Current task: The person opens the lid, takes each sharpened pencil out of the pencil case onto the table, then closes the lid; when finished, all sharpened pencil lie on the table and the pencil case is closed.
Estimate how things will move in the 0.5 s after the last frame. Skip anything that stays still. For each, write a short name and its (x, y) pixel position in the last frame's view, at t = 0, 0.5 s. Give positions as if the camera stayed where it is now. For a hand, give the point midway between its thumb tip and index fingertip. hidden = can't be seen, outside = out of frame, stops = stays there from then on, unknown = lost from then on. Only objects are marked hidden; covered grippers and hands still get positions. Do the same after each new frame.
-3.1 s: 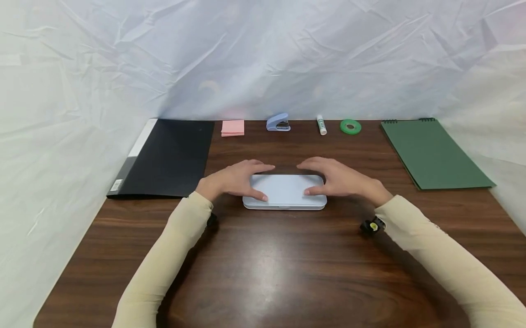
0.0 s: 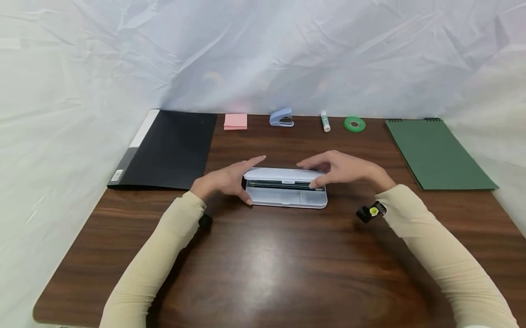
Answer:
left hand: (261, 180) (252, 170)
right hand: (306, 175) (309, 148)

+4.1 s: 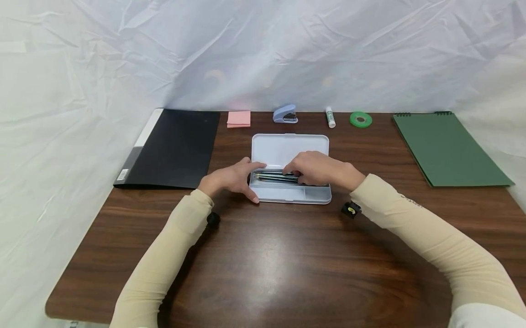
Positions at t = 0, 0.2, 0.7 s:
right hand: (292, 179) (293, 178) (314, 169)

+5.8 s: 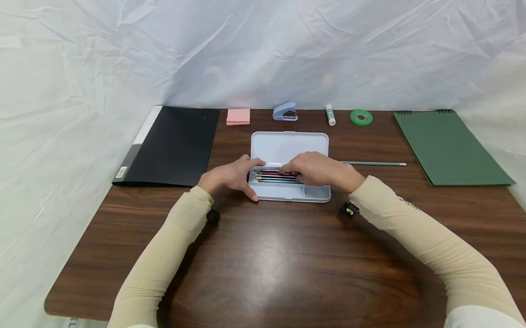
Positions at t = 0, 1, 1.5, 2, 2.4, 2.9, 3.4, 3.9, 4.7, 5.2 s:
dark green pencil: hidden (310, 169) (345, 165) (366, 168) (369, 170) (368, 168) stops
right hand: (289, 176) (317, 169) (356, 168) (376, 169) (379, 169) (380, 167) (381, 165) (377, 164) (302, 172) (290, 177)

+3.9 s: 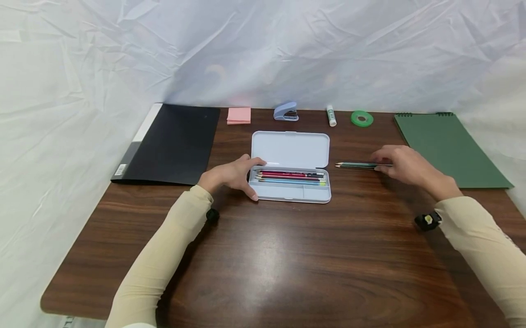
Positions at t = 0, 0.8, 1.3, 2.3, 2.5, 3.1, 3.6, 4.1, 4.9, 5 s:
red pencil with black end: (291, 173) (291, 173) (291, 173) (288, 176) (288, 174) (290, 173) (304, 170) (334, 172) (367, 171) (367, 171)
right hand: (378, 165) (303, 172) (291, 177) (287, 175) (285, 175) (286, 175) (301, 172) (334, 174) (369, 173) (370, 173)

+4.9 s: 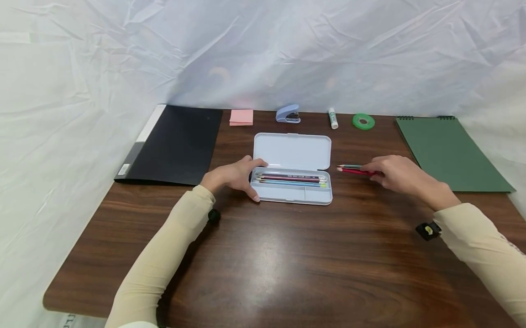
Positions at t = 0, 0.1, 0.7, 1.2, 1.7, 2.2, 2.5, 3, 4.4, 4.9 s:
right hand: (371, 175) (372, 175) (373, 173) (374, 169) (371, 167) (326, 160) (304, 167) (292, 176) (288, 178) (288, 179)

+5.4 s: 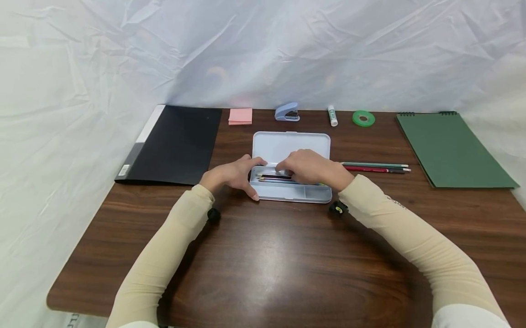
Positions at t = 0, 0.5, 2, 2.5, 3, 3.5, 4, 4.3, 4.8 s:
black and silver pencil: hidden hidden (326, 171) (356, 173) (366, 172) stops
right hand: (285, 175) (284, 175) (326, 169) (358, 172) (371, 172) (372, 174) (374, 173) (375, 172) (377, 170)

